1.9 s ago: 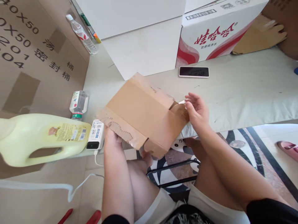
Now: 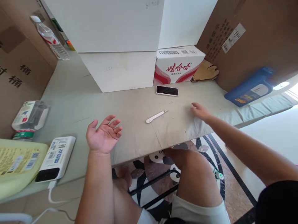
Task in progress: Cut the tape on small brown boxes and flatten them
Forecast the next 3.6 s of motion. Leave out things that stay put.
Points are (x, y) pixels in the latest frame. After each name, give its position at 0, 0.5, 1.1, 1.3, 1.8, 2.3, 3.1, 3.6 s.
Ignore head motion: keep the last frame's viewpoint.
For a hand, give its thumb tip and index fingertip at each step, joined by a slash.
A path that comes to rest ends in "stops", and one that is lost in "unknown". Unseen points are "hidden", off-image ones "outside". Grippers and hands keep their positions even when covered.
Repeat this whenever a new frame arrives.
left hand: (97, 119)/(111, 117) (113, 134)/(111, 131) (125, 136)/(119, 128) (124, 134)/(118, 128) (132, 133)/(121, 126) (125, 136)/(119, 126) stops
right hand: (190, 105)/(189, 104) (176, 123)/(178, 115) (179, 124)/(179, 115) (179, 124)/(180, 116) (180, 125)/(180, 116) (180, 125)/(180, 116) (182, 125)/(180, 116) (180, 127)/(180, 117)

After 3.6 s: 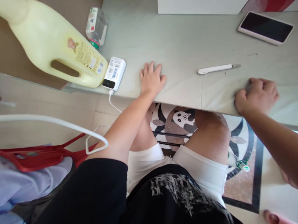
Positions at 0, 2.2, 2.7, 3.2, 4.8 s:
small brown cardboard box: hidden outside (168, 74) (181, 40) outside
left hand: (162, 76)/(161, 65) (111, 46)/(113, 50) unknown
right hand: (237, 93)/(249, 80) outside (197, 90)/(197, 89) (211, 58)/(237, 31) (203, 74)/(214, 44)

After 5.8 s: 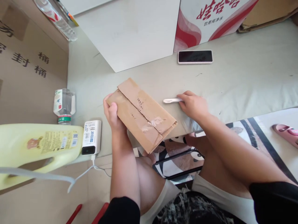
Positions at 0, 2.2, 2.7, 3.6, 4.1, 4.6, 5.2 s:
small brown cardboard box: hidden (147, 106) (155, 97) (153, 92) (155, 97) (144, 94) (148, 96)
white utility knife: (175, 100) (185, 100) stops
right hand: (181, 101)/(177, 97) (175, 115)/(166, 109) (191, 106)/(185, 94) (174, 109)/(179, 99) (191, 97)/(187, 100) (192, 93)/(189, 88) (183, 96)/(185, 103)

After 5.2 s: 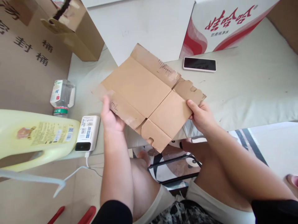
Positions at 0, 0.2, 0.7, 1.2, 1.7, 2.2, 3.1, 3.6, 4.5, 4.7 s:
small brown cardboard box: (151, 96) (144, 92) outside (257, 39) stops
small brown cardboard box: (78, 32) (78, 32) (78, 32) (78, 32) (78, 32) (78, 32) (96, 66) (144, 106) (143, 110) (145, 101)
left hand: (103, 94)/(114, 90) (108, 95)/(113, 92) (102, 96)/(113, 96) (103, 93)/(114, 93) (96, 97)/(107, 97) (85, 109)/(89, 108) (65, 118)/(76, 116) (99, 103)/(98, 84) (71, 104)/(89, 103) (91, 100)/(99, 97)
right hand: (188, 100)/(188, 107) (179, 112)/(182, 119) outside (263, 56)/(269, 58) (201, 79)/(200, 77) (113, 70)/(110, 69) (105, 74)/(103, 77) (187, 120)/(177, 127) (191, 121)/(181, 125) (180, 120)/(172, 110)

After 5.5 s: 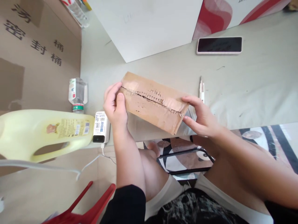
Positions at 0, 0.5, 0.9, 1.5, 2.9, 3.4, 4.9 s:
small brown cardboard box: (154, 103) (154, 103) (138, 97) (152, 71) (158, 88) (162, 84) (171, 92)
white utility knife: (202, 90) (202, 90) (202, 90) (202, 90) (202, 93) (233, 117) (213, 89)
left hand: (122, 93)/(121, 84) (120, 95)/(123, 86) (100, 99)/(102, 90) (127, 90)/(147, 98) (144, 96)/(147, 87) (162, 99)/(157, 83) (179, 117)/(155, 89)
right hand: (182, 118)/(179, 100) (181, 118)/(179, 99) (175, 115)/(167, 106) (182, 116)/(182, 84) (203, 104)/(201, 87) (217, 127)/(218, 118) (203, 104)/(205, 90)

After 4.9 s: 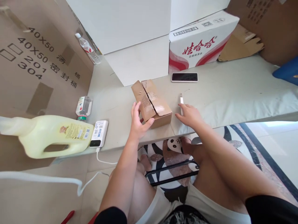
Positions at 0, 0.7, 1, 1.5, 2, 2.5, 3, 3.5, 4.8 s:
small brown cardboard box: (152, 105) (148, 102) (149, 103) (151, 104) (157, 113) (151, 111) (144, 104) (143, 105) (291, 38)
left hand: (154, 118)/(141, 102) (130, 112)/(131, 111) (130, 110)/(137, 108) (129, 112)/(130, 110) (135, 116)/(132, 113) (126, 109)/(127, 109) (116, 109)/(122, 106) (111, 105)/(120, 101) (124, 106)/(129, 107)
right hand: (177, 113)/(178, 104) (167, 118)/(165, 103) (165, 117)/(167, 107) (168, 113)/(171, 102) (178, 103)/(174, 101) (182, 100)/(182, 95) (174, 105)/(179, 101) (171, 106)/(176, 111) (278, 75)/(283, 78)

